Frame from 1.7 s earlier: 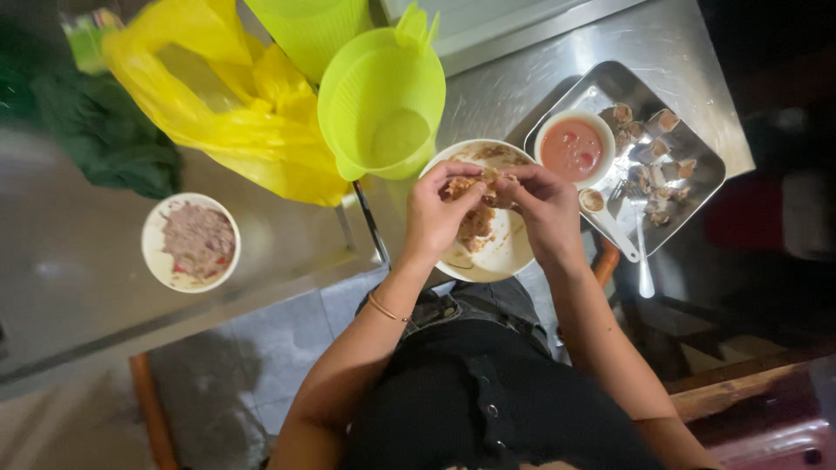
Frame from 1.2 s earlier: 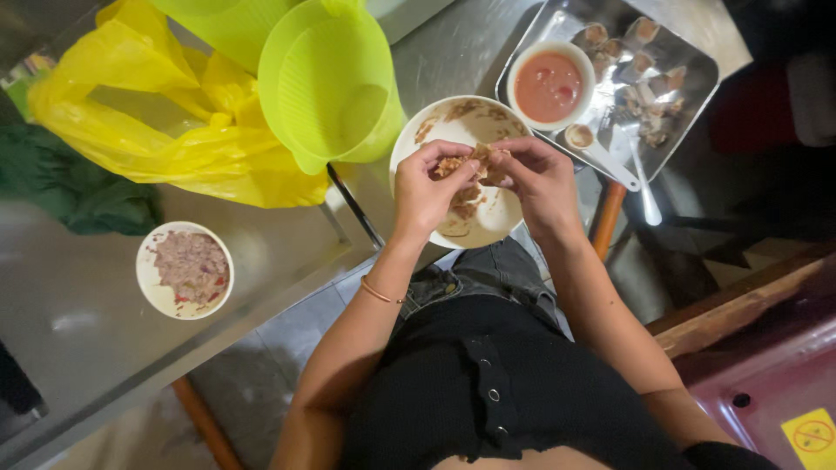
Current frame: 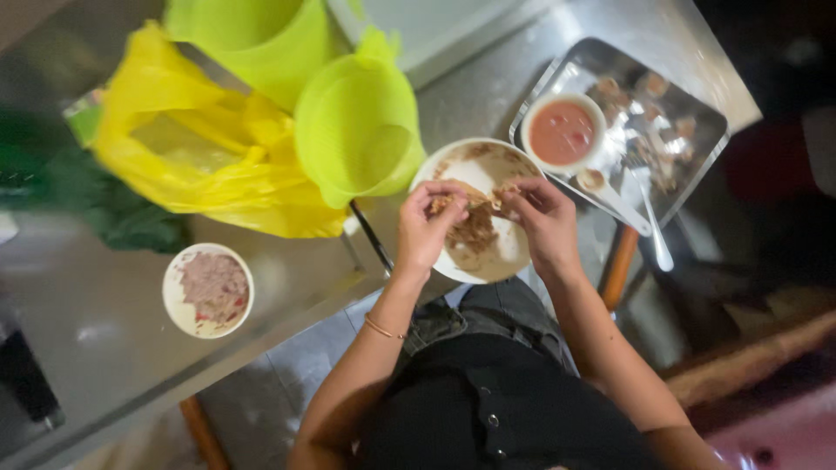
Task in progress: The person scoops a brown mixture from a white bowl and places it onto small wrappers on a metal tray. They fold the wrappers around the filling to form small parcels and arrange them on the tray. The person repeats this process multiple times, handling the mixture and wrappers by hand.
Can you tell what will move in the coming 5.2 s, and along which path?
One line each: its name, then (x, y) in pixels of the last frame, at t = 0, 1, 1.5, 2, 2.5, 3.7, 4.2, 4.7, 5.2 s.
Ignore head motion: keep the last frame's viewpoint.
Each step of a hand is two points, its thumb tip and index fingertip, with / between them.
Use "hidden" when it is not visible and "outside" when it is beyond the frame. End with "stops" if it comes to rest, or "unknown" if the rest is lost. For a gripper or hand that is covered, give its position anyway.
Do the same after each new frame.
small parcel with brown filling: (470, 200) (688, 164) hidden hidden hidden hidden hidden hidden hidden
left hand: (460, 197)/(458, 189) (449, 229)/(449, 195) (463, 222)/(464, 217) (461, 215)/(461, 198) (463, 202)/(460, 189) (487, 197)/(487, 185) stops
right hand: (511, 195)/(510, 187) (682, 161)/(679, 134) (654, 192)/(660, 180) (711, 159)/(715, 146) (697, 146)/(704, 155) (671, 164)/(677, 161) (623, 168)/(629, 156) (608, 173)/(612, 157) (624, 124)/(638, 98)

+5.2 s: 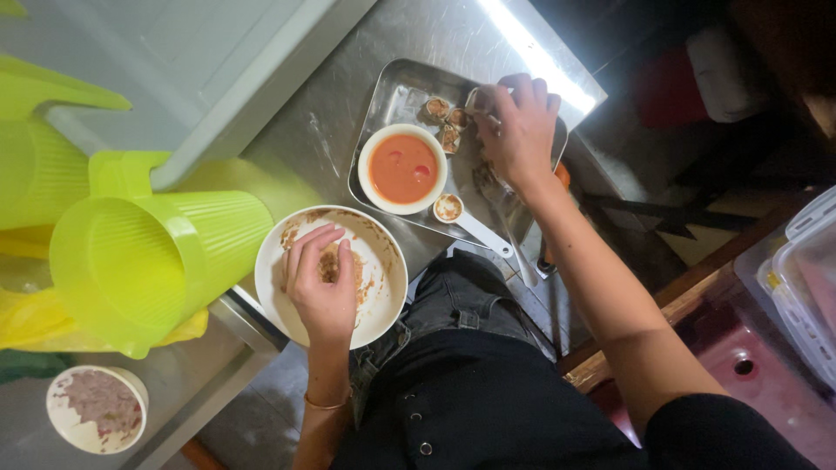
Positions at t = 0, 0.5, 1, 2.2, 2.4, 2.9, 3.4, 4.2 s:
small parcel with brown filling: (479, 101) (414, 95) stops
right hand: (483, 117)/(485, 90) (412, 110)/(416, 90) (560, 130)/(568, 116) (471, 182)/(470, 175) (476, 174)/(475, 168) (468, 153)/(445, 130) (459, 146)/(445, 133) (464, 144)/(449, 132)

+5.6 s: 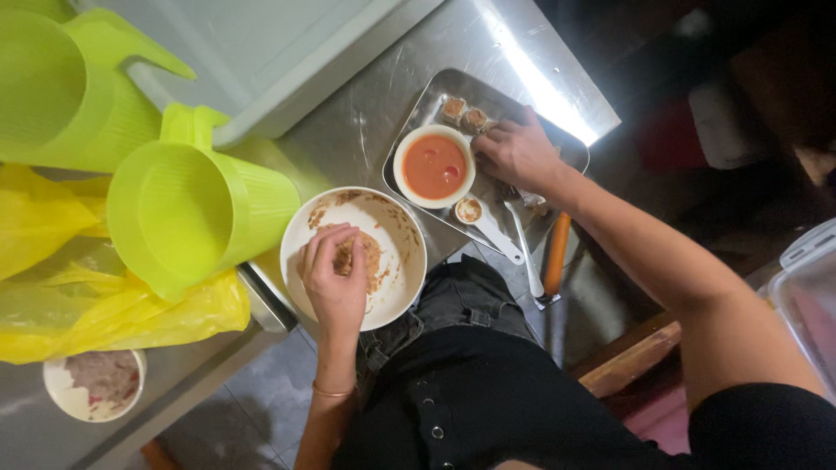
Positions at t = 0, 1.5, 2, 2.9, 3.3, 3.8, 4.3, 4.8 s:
small parcel with brown filling: (479, 148) (323, 278) (341, 268) (379, 253) (363, 248) (356, 255) (338, 267) (366, 266)
left hand: (359, 241)/(353, 231) (347, 293)/(324, 255) (358, 282)/(337, 244) (380, 263)/(358, 228) (386, 245)/(363, 223) (370, 256)/(352, 228) (357, 273)/(343, 236) (371, 271)/(356, 238)
right hand: (480, 160)/(477, 146) (353, 272)/(350, 250) (368, 269)/(363, 257) (409, 231)/(401, 234) (393, 242)/(387, 235) (388, 244)/(382, 241) (373, 268)/(374, 260) (406, 248)/(408, 239)

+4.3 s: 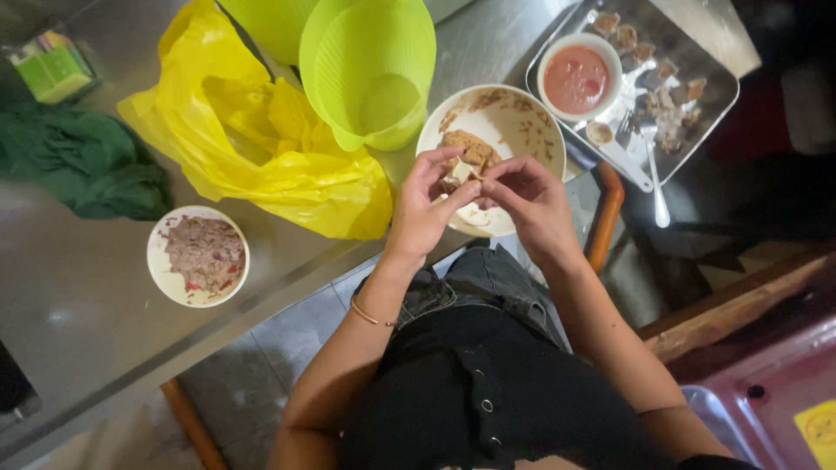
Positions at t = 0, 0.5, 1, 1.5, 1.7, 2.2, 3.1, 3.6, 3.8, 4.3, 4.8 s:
small parcel with brown filling: (461, 178) (485, 182) (488, 164) (498, 158) (494, 150) (490, 149) (453, 182) (467, 185) (477, 184) (510, 166) (507, 153)
left hand: (474, 189)/(461, 152) (485, 191)/(470, 159) (500, 175)/(489, 147) (497, 162)/(483, 131) (501, 158)/(482, 131) (506, 155)/(487, 126) (467, 190)/(459, 172) (477, 194)/(474, 174) (488, 184)/(486, 169) (511, 171)/(503, 143) (514, 166)/(494, 129)
right hand: (492, 185)/(492, 178) (523, 171)/(527, 162) (513, 163)/(509, 155) (522, 146)/(512, 140) (517, 144)/(513, 136) (512, 143)/(514, 144) (473, 185)/(475, 173) (490, 187)/(487, 186) (498, 183)/(493, 183) (536, 161)/(531, 164) (534, 151)/(537, 141)

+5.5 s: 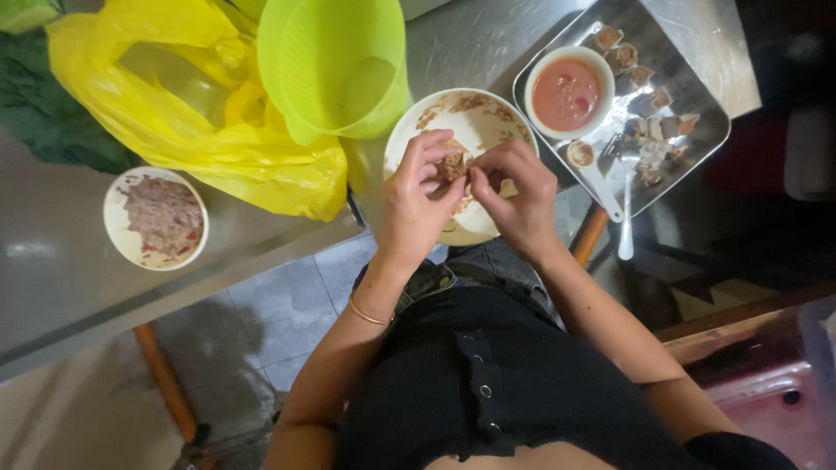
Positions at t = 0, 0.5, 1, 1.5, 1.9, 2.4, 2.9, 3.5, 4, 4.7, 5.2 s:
small parcel with brown filling: (453, 168) (450, 177) (446, 187) (473, 171) (485, 166) (492, 163) (464, 166) (460, 170) (463, 165) (473, 154) (467, 145)
left hand: (467, 179)/(448, 133) (442, 189)/(431, 145) (445, 192)/(448, 154) (469, 179)/(477, 143) (492, 182)/(484, 139) (495, 171)/(493, 145) (460, 173)/(460, 147) (463, 179)/(469, 160) (459, 162)/(469, 151) (470, 158)/(462, 126) (472, 153)/(473, 133)
right hand: (474, 173)/(477, 166) (481, 174)/(474, 173) (459, 183)/(464, 180) (485, 168)/(488, 165) (508, 164)/(509, 166) (514, 161)/(513, 162) (488, 167)/(482, 155) (475, 178)/(484, 178) (496, 174)/(499, 165) (490, 157)/(488, 155) (485, 155)/(479, 154)

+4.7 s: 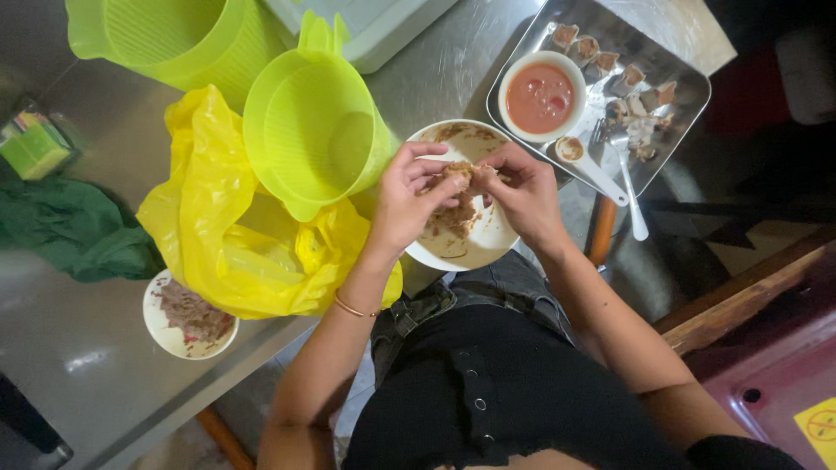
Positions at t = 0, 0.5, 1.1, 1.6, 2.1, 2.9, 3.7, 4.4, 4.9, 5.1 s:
yellow plastic bag: (255, 228) (255, 228) (255, 228) (255, 228) (255, 228) (255, 228) (255, 228) (255, 228) (254, 256) (220, 231)
small parcel with brown filling: (462, 175) (454, 169) (464, 197) (469, 197) (480, 189) (523, 168) (653, 118) hidden hidden hidden
left hand: (460, 181)/(445, 152) (460, 176)/(456, 156) (451, 195)/(457, 178) (470, 204)/(466, 182) (488, 185)/(486, 175) (471, 170)/(474, 157) (426, 203)/(423, 196) (432, 240)/(430, 212) (357, 304)/(373, 282) (287, 255)/(311, 233)
right hand: (479, 173)/(478, 171) (474, 173)/(469, 173) (484, 189)/(477, 191) (497, 193)/(493, 196) (510, 182)/(502, 184) (555, 154)/(548, 151) (642, 121)/(645, 110) (451, 190)/(450, 179) (458, 200)/(439, 168) (480, 156)/(463, 144)

